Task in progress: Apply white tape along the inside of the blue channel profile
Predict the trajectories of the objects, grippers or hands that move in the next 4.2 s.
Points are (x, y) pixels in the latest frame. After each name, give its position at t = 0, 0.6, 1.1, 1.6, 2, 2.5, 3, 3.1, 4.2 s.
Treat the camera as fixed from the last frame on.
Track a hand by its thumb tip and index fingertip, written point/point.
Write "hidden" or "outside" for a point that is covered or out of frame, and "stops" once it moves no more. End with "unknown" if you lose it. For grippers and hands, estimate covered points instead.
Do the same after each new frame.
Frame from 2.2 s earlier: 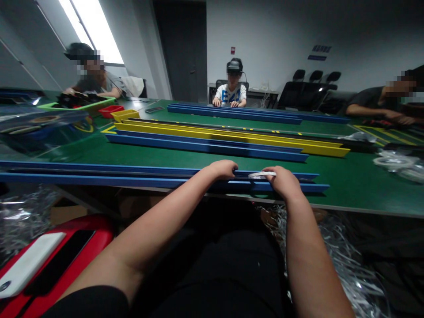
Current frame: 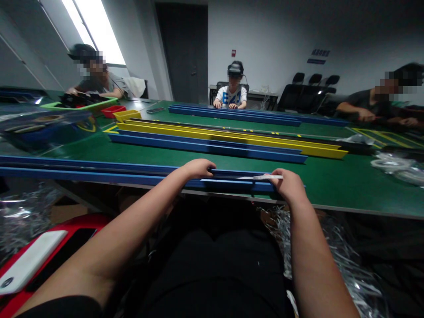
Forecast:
long blue channel profile: (142, 174) (141, 174) (144, 174) (147, 174) (138, 174) (127, 173) (128, 173) (127, 173) (132, 174)
white tape roll: (269, 177) (266, 175) (266, 175) (265, 176) (250, 176) (258, 178) (274, 176) stops
left hand: (212, 175)/(215, 171) (213, 175)/(216, 172) (228, 176)/(230, 173) (234, 177)/(234, 175) (219, 176)/(219, 174) (213, 176)/(216, 170) (212, 175)/(215, 171) (212, 175)/(215, 171) (235, 178)/(237, 173)
right hand: (269, 177)/(271, 178) (263, 175)/(269, 178) (264, 175)/(269, 178) (264, 175)/(270, 179) (251, 177)/(255, 178) (257, 168)/(259, 175) (275, 177)/(276, 179) stops

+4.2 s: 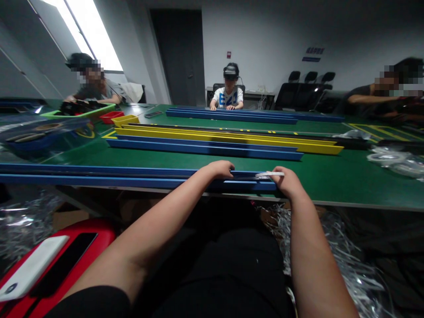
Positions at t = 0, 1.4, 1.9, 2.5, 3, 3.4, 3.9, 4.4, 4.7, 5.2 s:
white tape roll: (270, 174) (275, 179) (272, 179) (271, 180) (271, 180) (271, 180) (269, 180) (270, 182) (272, 182) (275, 187)
left hand: (231, 177)/(234, 173) (212, 177)/(214, 171) (212, 177)/(215, 171) (225, 178)/(229, 172) (226, 177)/(229, 172) (237, 178)/(238, 174) (252, 180)/(250, 176) (255, 180)/(251, 176) (253, 178)/(250, 177) (251, 178)/(249, 177)
right hand: (271, 175)/(273, 178) (271, 173)/(272, 179) (268, 175)/(270, 179) (269, 175)/(270, 179) (269, 175)/(270, 179) (269, 175)/(270, 178) (268, 175)/(267, 177) (268, 177)/(267, 179) (270, 177)/(268, 179) (269, 179)/(266, 183)

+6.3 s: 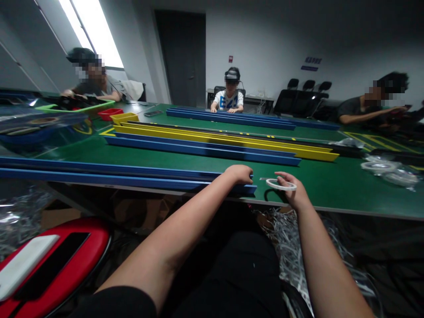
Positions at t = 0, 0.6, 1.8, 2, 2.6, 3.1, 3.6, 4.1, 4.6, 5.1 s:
long blue channel profile: (123, 175) (120, 175) (123, 175) (123, 175) (121, 176) (120, 177) (120, 176) (115, 176) stops
white tape roll: (281, 184) (274, 179) (269, 171) (269, 174) (262, 174) stops
left hand: (251, 183)/(250, 180) (252, 182)/(249, 180) (251, 182)/(250, 180) (251, 182)/(250, 179) (251, 183)/(249, 180) (254, 182)/(250, 179) (226, 185)/(223, 171) (205, 190)/(201, 172) stops
right hand: (277, 178)/(275, 174) (275, 172)/(275, 173) (283, 171)/(278, 166) (280, 171)/(278, 171) (260, 171)/(258, 171) (254, 174)/(250, 171) (255, 178)/(249, 174) (253, 179)/(249, 174) (240, 180)/(239, 176) (233, 180)/(235, 179)

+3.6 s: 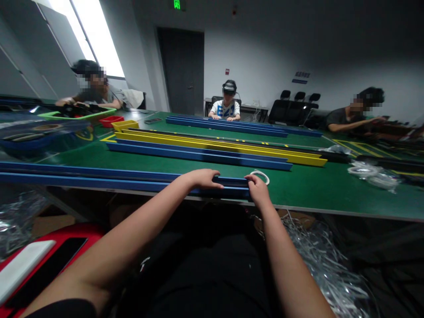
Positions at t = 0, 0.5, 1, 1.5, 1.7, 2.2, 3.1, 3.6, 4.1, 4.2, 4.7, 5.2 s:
long blue channel profile: (123, 179) (119, 180) (117, 179) (116, 178) (116, 179) (115, 178) (110, 179) (132, 180) (160, 183) (160, 182) (167, 184) (172, 186)
left hand: (223, 188)/(220, 175) (203, 193)/(199, 176) (200, 193)/(199, 176) (200, 193)/(199, 176) (200, 193)/(199, 176) (201, 193)/(199, 176) (205, 191)/(200, 177) (224, 195)/(216, 183) (260, 200)/(247, 188) (257, 200)/(249, 186) (194, 195)/(191, 173) (191, 195)/(185, 178)
right hand: (250, 182)/(244, 178) (248, 182)/(244, 178) (236, 184)/(235, 180) (230, 184)/(231, 182) (227, 183)/(229, 181) (220, 183)/(223, 181) (204, 190)/(214, 180) (224, 193)/(232, 184) (260, 196)/(260, 186) (260, 193)/(261, 186) (222, 198)/(225, 176) (226, 197)/(227, 182)

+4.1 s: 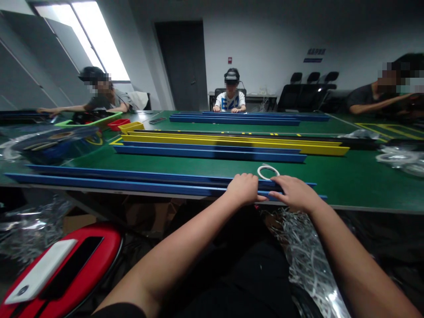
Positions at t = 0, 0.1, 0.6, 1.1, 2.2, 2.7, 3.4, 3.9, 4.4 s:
long blue channel profile: (162, 184) (163, 183) (169, 184) (174, 186) (181, 190) (186, 187) (195, 188) (215, 195) (212, 193)
left hand: (269, 197)/(255, 184) (266, 198)/(256, 183) (198, 195)/(195, 171) (194, 194)/(188, 177) (191, 197)/(186, 182) (173, 193)/(173, 171) (177, 193)/(175, 175) (201, 198)/(200, 181) (213, 198)/(211, 180)
right hand: (270, 193)/(270, 182) (270, 191)/(270, 182) (227, 197)/(230, 173) (231, 195)/(232, 180) (235, 201)/(231, 187) (243, 198)/(238, 180) (216, 213)/(217, 218) (216, 192)/(207, 195) (228, 187)/(221, 185)

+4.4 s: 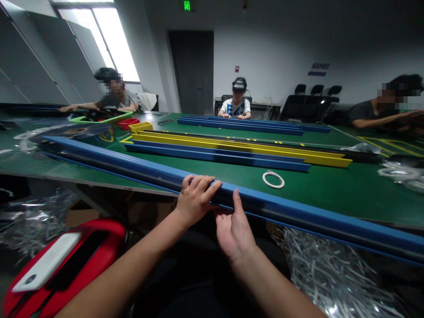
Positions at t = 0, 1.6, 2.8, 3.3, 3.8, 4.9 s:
long blue channel profile: (222, 195) (281, 120) (264, 44) (224, 66) (200, 89) (225, 190)
left hand: (223, 200)/(221, 182) (265, 161)/(253, 123) unknown
right hand: (238, 190)/(230, 188) (301, 87)/(410, 54) unknown

